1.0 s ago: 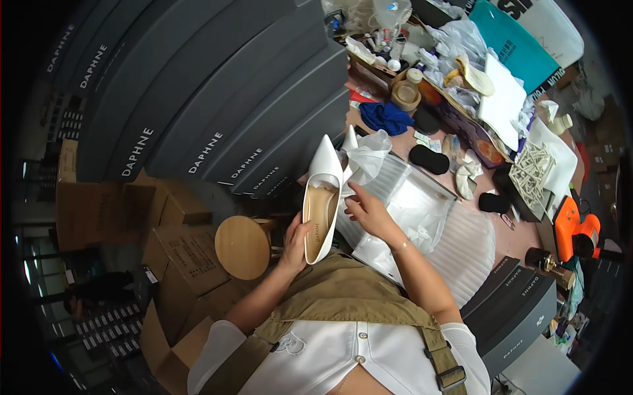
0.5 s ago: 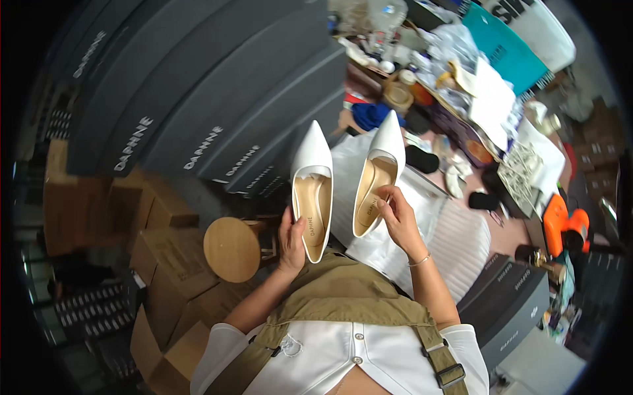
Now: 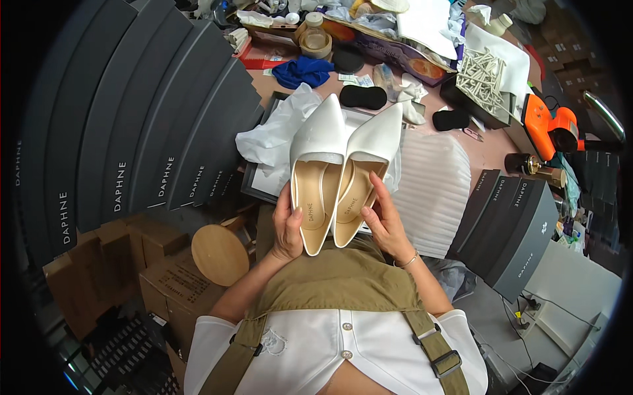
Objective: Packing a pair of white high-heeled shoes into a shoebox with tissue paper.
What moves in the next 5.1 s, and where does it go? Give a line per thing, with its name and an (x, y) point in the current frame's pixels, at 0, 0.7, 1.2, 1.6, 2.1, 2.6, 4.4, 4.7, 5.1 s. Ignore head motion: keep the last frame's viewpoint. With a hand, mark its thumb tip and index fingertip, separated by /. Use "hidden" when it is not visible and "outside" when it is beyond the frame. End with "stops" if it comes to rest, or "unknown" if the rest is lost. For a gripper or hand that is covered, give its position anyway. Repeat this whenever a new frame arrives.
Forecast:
white high-heeled shoe: (316, 174) (310, 170) (306, 164) (330, 182) (312, 130) (316, 137) stops
white high-heeled shoe: (364, 174) (349, 168) (382, 166) (387, 183) (340, 176) (419, 185) (384, 180) (395, 188) (423, 178)
white tissue paper sleeve: (391, 176) (391, 176) (391, 176) (391, 176) (391, 176) (359, 177) (354, 131) (372, 142) (429, 176)
left hand: (298, 207)/(299, 176) (301, 198)/(299, 179) (290, 189)/(314, 183) (326, 194)/(349, 206) (291, 171)/(294, 150) (382, 153)/(378, 136) (351, 174)/(363, 149) (370, 191)/(394, 175) (398, 228)/(433, 223)
right hand: (362, 210)/(370, 175) (357, 199)/(362, 168) (384, 181)/(377, 161) (386, 191)/(355, 183) (344, 191)/(335, 180) (415, 223)/(409, 207) (420, 181)/(389, 184) (426, 208)/(399, 190) (435, 197)/(418, 176)

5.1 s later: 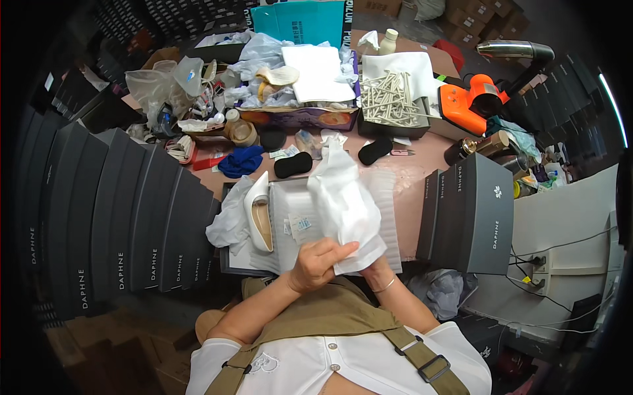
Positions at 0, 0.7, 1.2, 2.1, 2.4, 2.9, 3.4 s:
white high-heeled shoe: (259, 213) (259, 216) (301, 204) (325, 219) (315, 242) (279, 239) (283, 239)
white high-heeled shoe: (347, 211) (377, 203) stops
white tissue paper sleeve: (344, 207) (376, 203) stops
white tissue paper sleeve: (229, 216) (229, 216) (234, 211) (255, 218) (254, 221) (237, 233) (225, 224)
left hand: (336, 259)/(358, 243) (259, 227)/(250, 221) (259, 194)/(245, 184) (273, 219)/(263, 214) (272, 220)/(270, 215) (255, 239)/(244, 228) (277, 250)/(268, 229)
right hand: (366, 222)/(347, 212) (303, 247)/(306, 223) (326, 250)/(328, 222) (370, 245)/(353, 227) (373, 265)/(351, 248) (332, 233)/(311, 234) (330, 230)/(310, 227)

